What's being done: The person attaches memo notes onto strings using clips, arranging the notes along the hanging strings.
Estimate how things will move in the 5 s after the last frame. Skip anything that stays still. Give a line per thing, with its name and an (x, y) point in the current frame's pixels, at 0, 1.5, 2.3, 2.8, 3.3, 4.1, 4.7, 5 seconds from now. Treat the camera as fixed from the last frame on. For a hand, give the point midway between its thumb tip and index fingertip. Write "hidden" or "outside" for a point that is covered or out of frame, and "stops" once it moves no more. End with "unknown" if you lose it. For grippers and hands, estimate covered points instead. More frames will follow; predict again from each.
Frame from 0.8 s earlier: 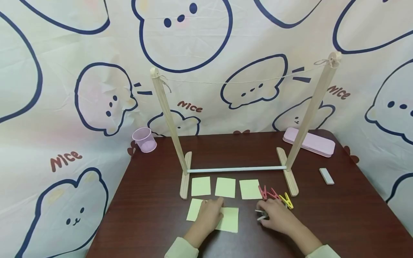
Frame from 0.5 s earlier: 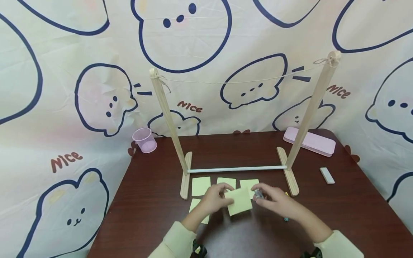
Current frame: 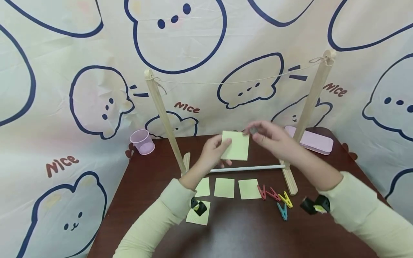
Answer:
yellow memo note: (236, 145) (243, 103) stops
yellow memo note: (198, 214) (198, 214) (198, 214) (198, 214) (202, 213) (207, 211) (204, 169) (207, 152)
gray clothespin: (253, 130) (243, 82) stops
blue clothespin: (283, 211) (283, 211) (283, 211) (283, 211) (283, 210) (280, 198) (268, 162) (253, 137)
left hand: (228, 141) (234, 99) (219, 130) (204, 182) (196, 206) (196, 199) (197, 164) (199, 147)
right hand: (244, 132) (234, 68) (270, 104) (275, 172) (273, 206) (270, 194) (262, 159) (247, 131)

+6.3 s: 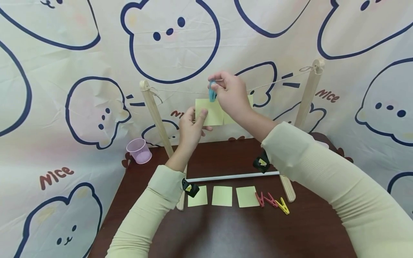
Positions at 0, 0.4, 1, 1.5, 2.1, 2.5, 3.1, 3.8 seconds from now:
yellow memo note: (199, 196) (199, 196) (199, 196) (199, 196) (199, 196) (200, 194) (200, 193) (196, 177)
red clothespin: (270, 201) (270, 201) (270, 201) (270, 201) (270, 201) (267, 200) (268, 199) (262, 167)
left hand: (202, 108) (203, 108) (193, 110) (183, 149) (191, 189) (196, 194) (196, 190) (184, 168)
right hand: (205, 82) (205, 84) (214, 73) (253, 130) (264, 187) (261, 199) (262, 194) (255, 168)

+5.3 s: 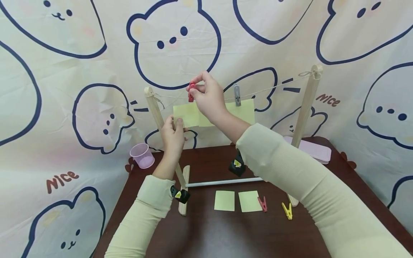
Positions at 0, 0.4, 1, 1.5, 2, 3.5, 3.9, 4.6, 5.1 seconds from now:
yellow memo note: (225, 201) (225, 201) (225, 201) (225, 201) (225, 201) (226, 200) (225, 202) (221, 194) (231, 181)
yellow clothespin: (288, 211) (288, 211) (288, 211) (288, 211) (288, 211) hidden hidden hidden (285, 190)
left hand: (177, 116) (178, 113) (173, 112) (171, 112) (175, 132) (220, 197) (219, 198) (213, 192) (227, 179)
right hand: (186, 86) (185, 90) (179, 91) (180, 84) (223, 107) (271, 203) (273, 204) (275, 206) (276, 190)

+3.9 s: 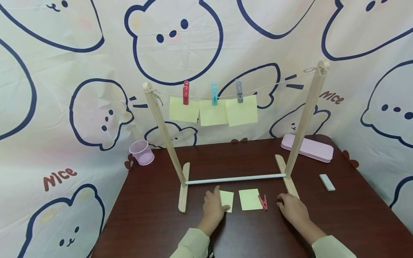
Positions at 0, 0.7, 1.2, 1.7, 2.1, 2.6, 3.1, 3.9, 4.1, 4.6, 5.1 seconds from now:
yellow memo note: (226, 201) (222, 193) (232, 180) (250, 157) (261, 133) (267, 121) (271, 110) (269, 106) (270, 106) stops
yellow clothespin: hidden hidden (286, 189) (288, 168) (290, 121) (275, 83) (270, 83) stops
left hand: (220, 196) (213, 190) (228, 178) (244, 162) (255, 138) (261, 126) (264, 114) (264, 111) (264, 117) (246, 166) (233, 191)
right hand: (274, 202) (277, 205) (277, 189) (280, 159) (285, 110) (269, 69) (262, 71) (262, 74) (264, 73) (288, 136) (280, 184)

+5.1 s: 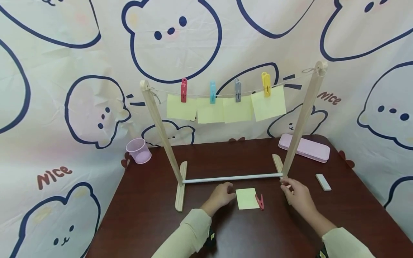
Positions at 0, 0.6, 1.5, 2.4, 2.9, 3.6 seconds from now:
yellow memo note: (247, 199) (247, 198) (249, 192) (282, 139) (290, 116) (300, 102)
pinkish-red clothespin: (260, 201) (260, 198) (275, 197) (301, 124) (309, 68) (301, 75)
left hand: (230, 190) (236, 195) (239, 192) (269, 140) (277, 121) (286, 106)
right hand: (277, 184) (253, 197) (267, 196) (294, 120) (302, 58) (292, 65)

